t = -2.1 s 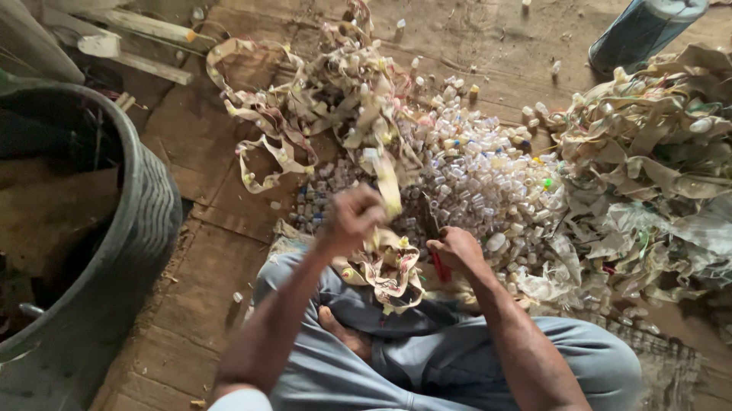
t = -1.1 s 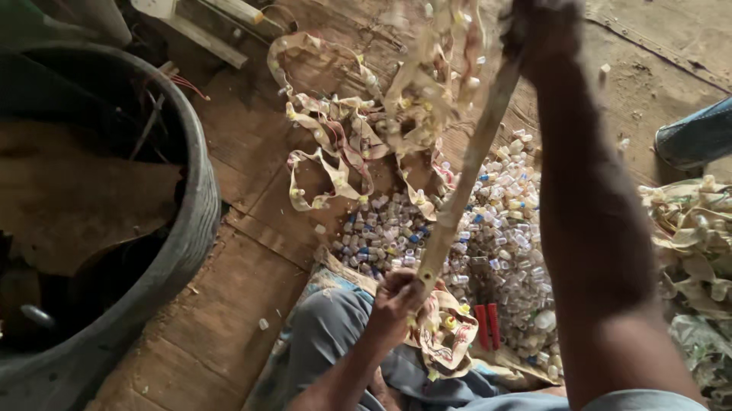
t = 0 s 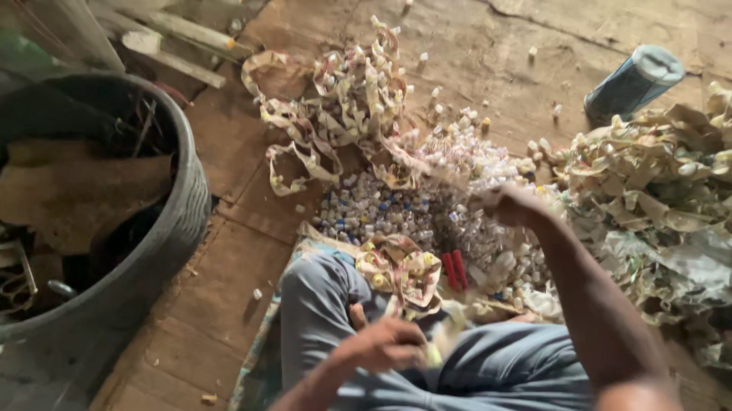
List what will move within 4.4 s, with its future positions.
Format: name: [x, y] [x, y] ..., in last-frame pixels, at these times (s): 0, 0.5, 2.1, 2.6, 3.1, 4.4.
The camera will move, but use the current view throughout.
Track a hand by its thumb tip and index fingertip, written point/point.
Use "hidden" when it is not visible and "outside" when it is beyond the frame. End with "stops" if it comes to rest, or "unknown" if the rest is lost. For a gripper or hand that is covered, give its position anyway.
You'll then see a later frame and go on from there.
beige fabric light strip: [383, 194] [352, 189] [403, 174] [436, 184] [427, 185] [416, 184]
small tangle of wired bulbs: [446, 160] [409, 154] [458, 100] stops
left hand: [421, 353]/[424, 347] [414, 339]/[413, 342] [398, 227]/[404, 226] [438, 244]/[437, 241] [425, 200]/[432, 206] [418, 200]/[418, 197]
right hand: [474, 206]/[478, 214] [432, 191]/[426, 172] [455, 20]/[450, 26] [444, 222]/[443, 215] [429, 222]/[424, 221] [454, 206]/[447, 199]

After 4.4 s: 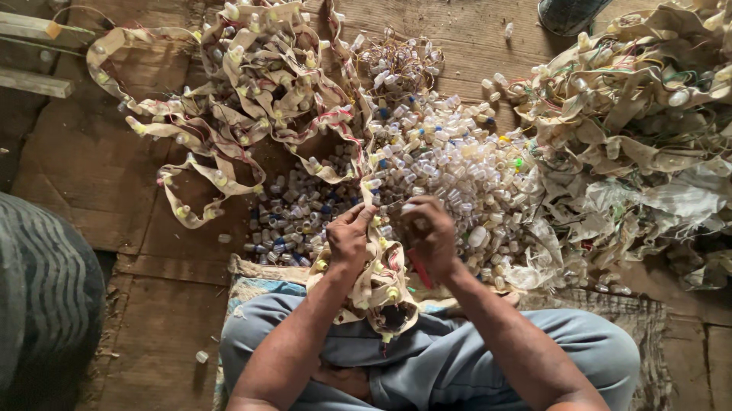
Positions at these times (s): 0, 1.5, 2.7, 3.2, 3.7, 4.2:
beige fabric light strip: [367, 188] [382, 198] [376, 198] [338, 150] [376, 203] [384, 209]
left hand: [373, 209]/[372, 203] [381, 217]/[384, 212] [378, 231]/[385, 230] [368, 244]/[373, 247] [392, 239]/[390, 244] [387, 233]/[395, 232]
right hand: [414, 216]/[406, 211] [400, 225]/[397, 216] [398, 231]/[394, 225] unknown

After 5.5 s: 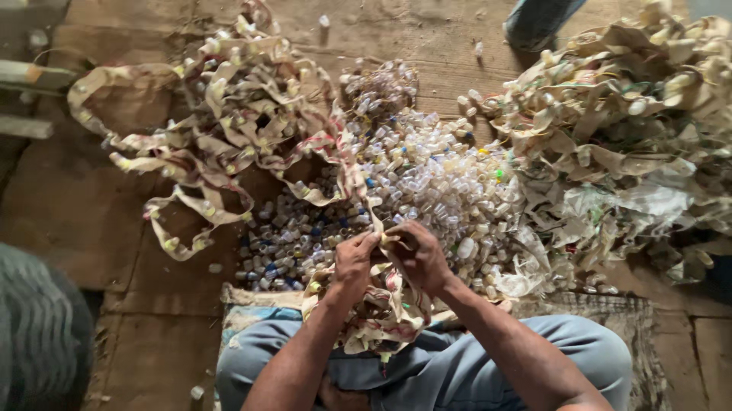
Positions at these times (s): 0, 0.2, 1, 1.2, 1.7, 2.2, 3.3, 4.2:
right hand: [392, 240]/[390, 235] [412, 233]/[406, 221] [389, 244]/[381, 235] [389, 249]/[379, 240] [387, 241]/[388, 235] [415, 225]/[413, 205] [392, 240]/[392, 236] [399, 240]/[394, 233]

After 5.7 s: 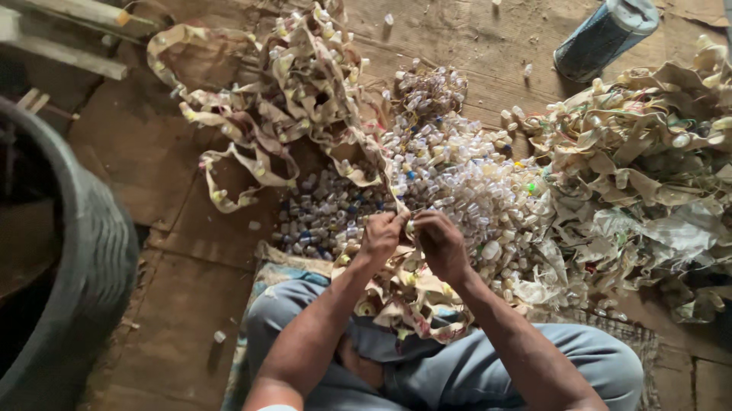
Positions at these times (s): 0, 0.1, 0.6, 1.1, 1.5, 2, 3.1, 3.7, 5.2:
beige fabric light strip: [393, 194] [394, 195] [385, 198] [380, 198] [358, 186] [364, 187] [362, 189] [360, 189] [366, 192]
left hand: [406, 211]/[404, 232] [404, 209]/[402, 231] [399, 212]/[403, 226] [384, 225]/[387, 238] [365, 206]/[368, 219] [368, 207]/[370, 219] [363, 210]/[370, 217] [371, 207]/[372, 203] [367, 208]/[375, 212]
right hand: [418, 232]/[419, 222] [417, 223]/[418, 218] [412, 233]/[411, 218] [410, 195]/[409, 201] [378, 199]/[374, 203] [379, 206]/[379, 207] [382, 207]/[381, 209] [388, 212]/[384, 204] [383, 218]/[379, 206]

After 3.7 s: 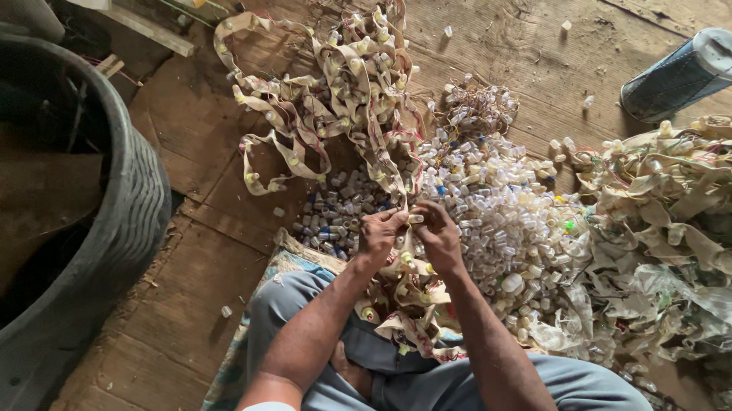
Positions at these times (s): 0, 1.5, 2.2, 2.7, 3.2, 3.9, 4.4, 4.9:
beige fabric light strip: [398, 194] [403, 197] [403, 198] [405, 198] [403, 202] [397, 201] [397, 200] [416, 206]
left hand: [405, 214]/[407, 211] [401, 215]/[408, 220] [402, 211]/[401, 204] [403, 209]/[402, 203] [405, 222]/[409, 234] [399, 210]/[399, 227] [396, 210]/[398, 222] [416, 254]/[414, 259]
right hand: [422, 222]/[419, 213] [415, 227]/[414, 214] [421, 218]/[421, 218] [441, 221]/[439, 213] [420, 222]/[414, 219] [419, 219]/[416, 219] [431, 226]/[423, 215] [429, 212]/[423, 216]

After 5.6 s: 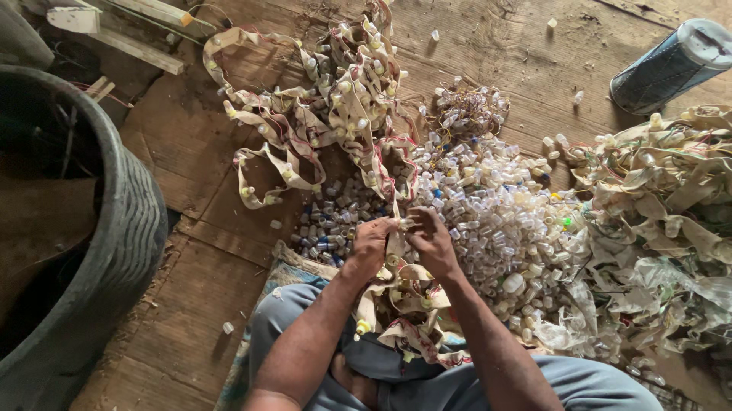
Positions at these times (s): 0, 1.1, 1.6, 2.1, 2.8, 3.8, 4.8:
beige fabric light strip: [393, 203] [395, 203] [392, 203] [392, 199] [402, 211] stops
left hand: [392, 221]/[399, 230] [395, 221]/[398, 233] [390, 218]/[395, 227] [390, 209]/[396, 210] [405, 243]/[409, 247] [410, 231]/[410, 235] [409, 227]/[411, 228]
right hand: [413, 233]/[413, 218] [415, 222]/[412, 220] [410, 224]/[408, 218] [422, 226]/[420, 217] [416, 203]/[407, 206] [417, 241]/[419, 235] [437, 234]/[434, 223]

